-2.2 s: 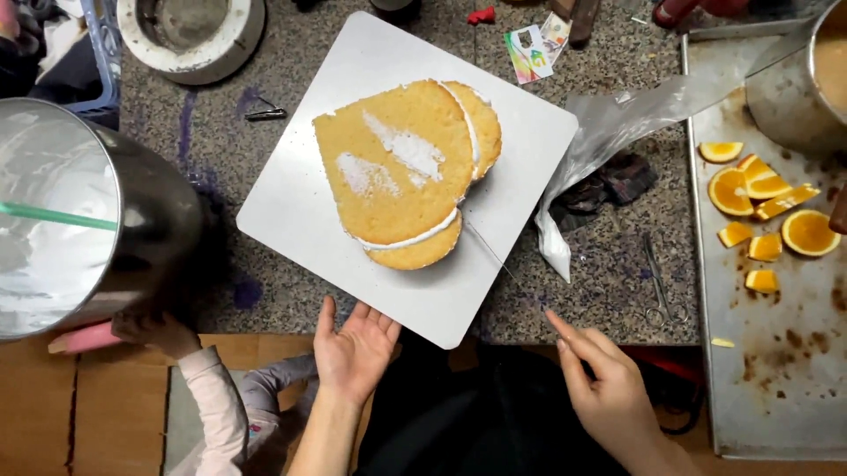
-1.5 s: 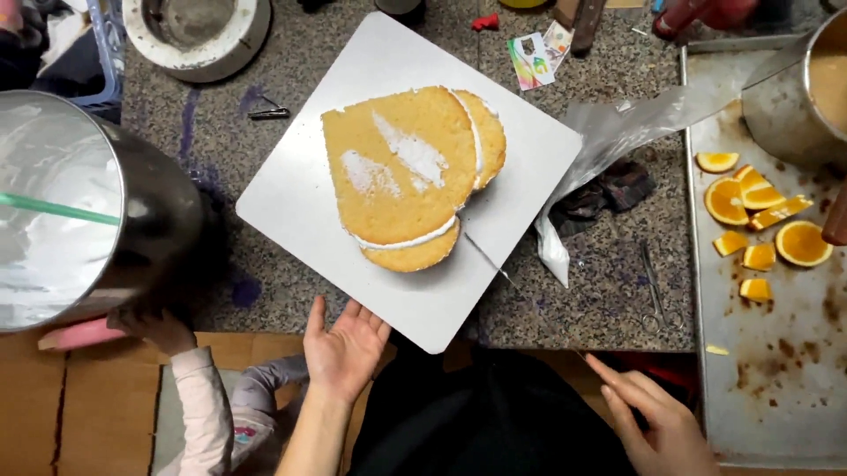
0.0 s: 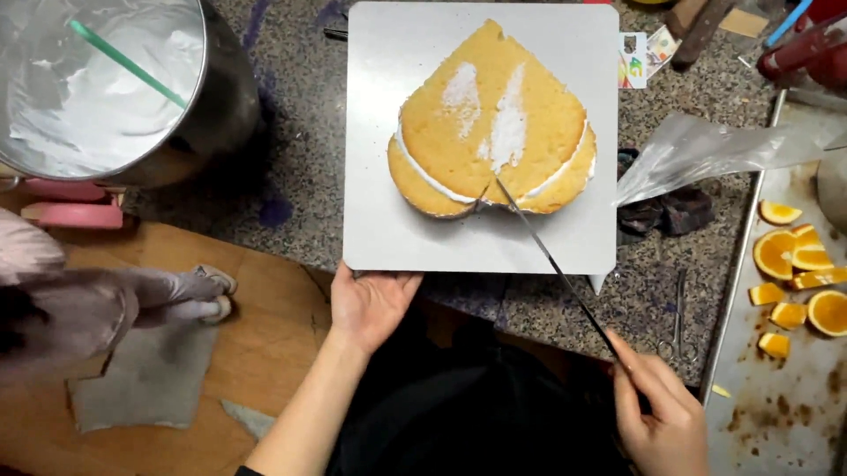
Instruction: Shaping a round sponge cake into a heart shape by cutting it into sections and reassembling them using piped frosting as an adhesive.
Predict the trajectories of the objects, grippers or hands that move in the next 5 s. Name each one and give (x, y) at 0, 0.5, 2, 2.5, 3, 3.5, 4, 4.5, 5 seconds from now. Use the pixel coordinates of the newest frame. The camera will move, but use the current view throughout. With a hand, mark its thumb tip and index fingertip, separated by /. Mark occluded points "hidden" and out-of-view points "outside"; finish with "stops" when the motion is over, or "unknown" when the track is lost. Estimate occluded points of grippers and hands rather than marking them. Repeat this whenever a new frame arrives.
long serrated knife: (565, 280) (566, 290) (561, 289) (556, 301) (546, 301) (550, 323) (523, 314) (515, 310) (507, 301)
small wedge of sponge cake: (495, 194) (495, 194) (498, 207) (493, 210) (477, 220) (466, 226) (452, 226) (443, 221) (424, 213)
left hand: (356, 242)/(392, 224) (357, 244)/(391, 226) (494, 287)/(498, 280) (492, 233)/(494, 211) (477, 242)/(472, 214) (465, 247)/(458, 217) (448, 243)/(445, 219) (453, 236)/(446, 208) (417, 247)/(394, 210)
right hand: (619, 367)/(611, 332) (613, 372)/(608, 337) (607, 365)/(596, 325) (607, 372)/(592, 343) (600, 368)/(582, 343) (615, 392)/(593, 371) (580, 370)/(557, 346) (569, 364)/(544, 342) (567, 355)/(540, 336)

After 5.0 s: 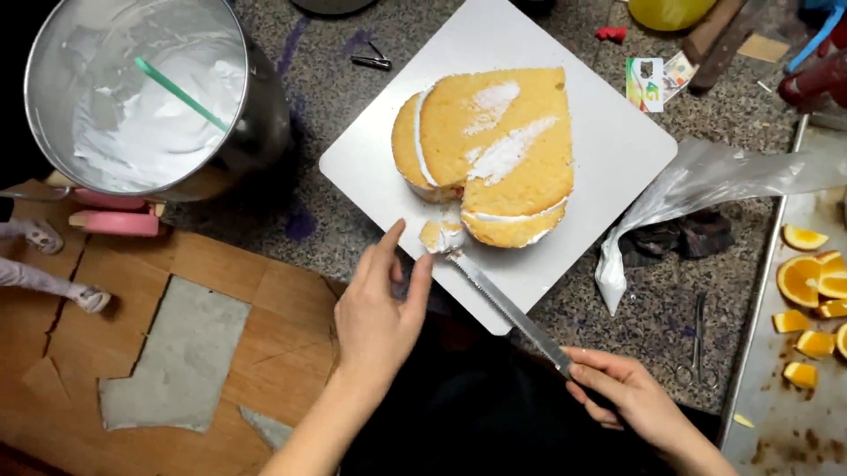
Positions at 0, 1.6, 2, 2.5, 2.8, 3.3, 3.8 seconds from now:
long serrated knife: (516, 316) (527, 300) (552, 305) (544, 314) (537, 314) (537, 319) (544, 319)
right hand: (575, 371)/(549, 352) (603, 371)/(585, 343) (622, 378)/(604, 347) (610, 380)/(586, 349) (606, 382)/(582, 353) (601, 384)/(577, 354) (603, 378)/(586, 350)

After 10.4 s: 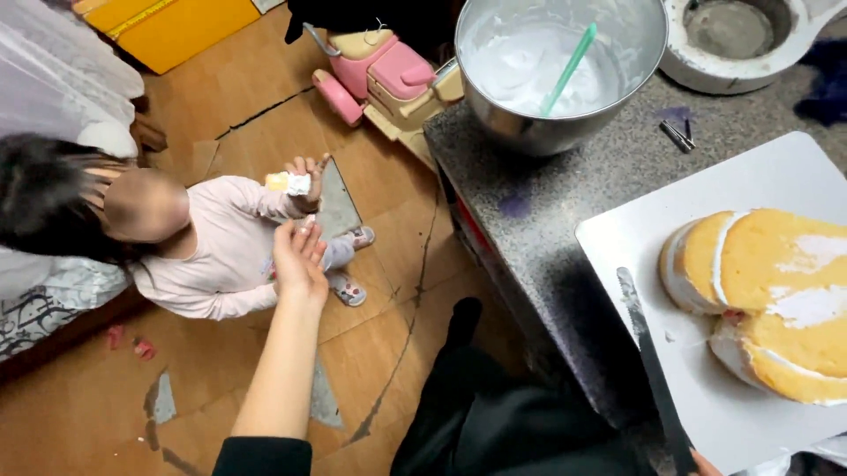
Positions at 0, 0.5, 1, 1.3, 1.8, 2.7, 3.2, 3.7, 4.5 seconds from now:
long serrated knife: hidden (699, 400) (712, 440) (730, 443) (728, 463) (840, 468) outside outside outside

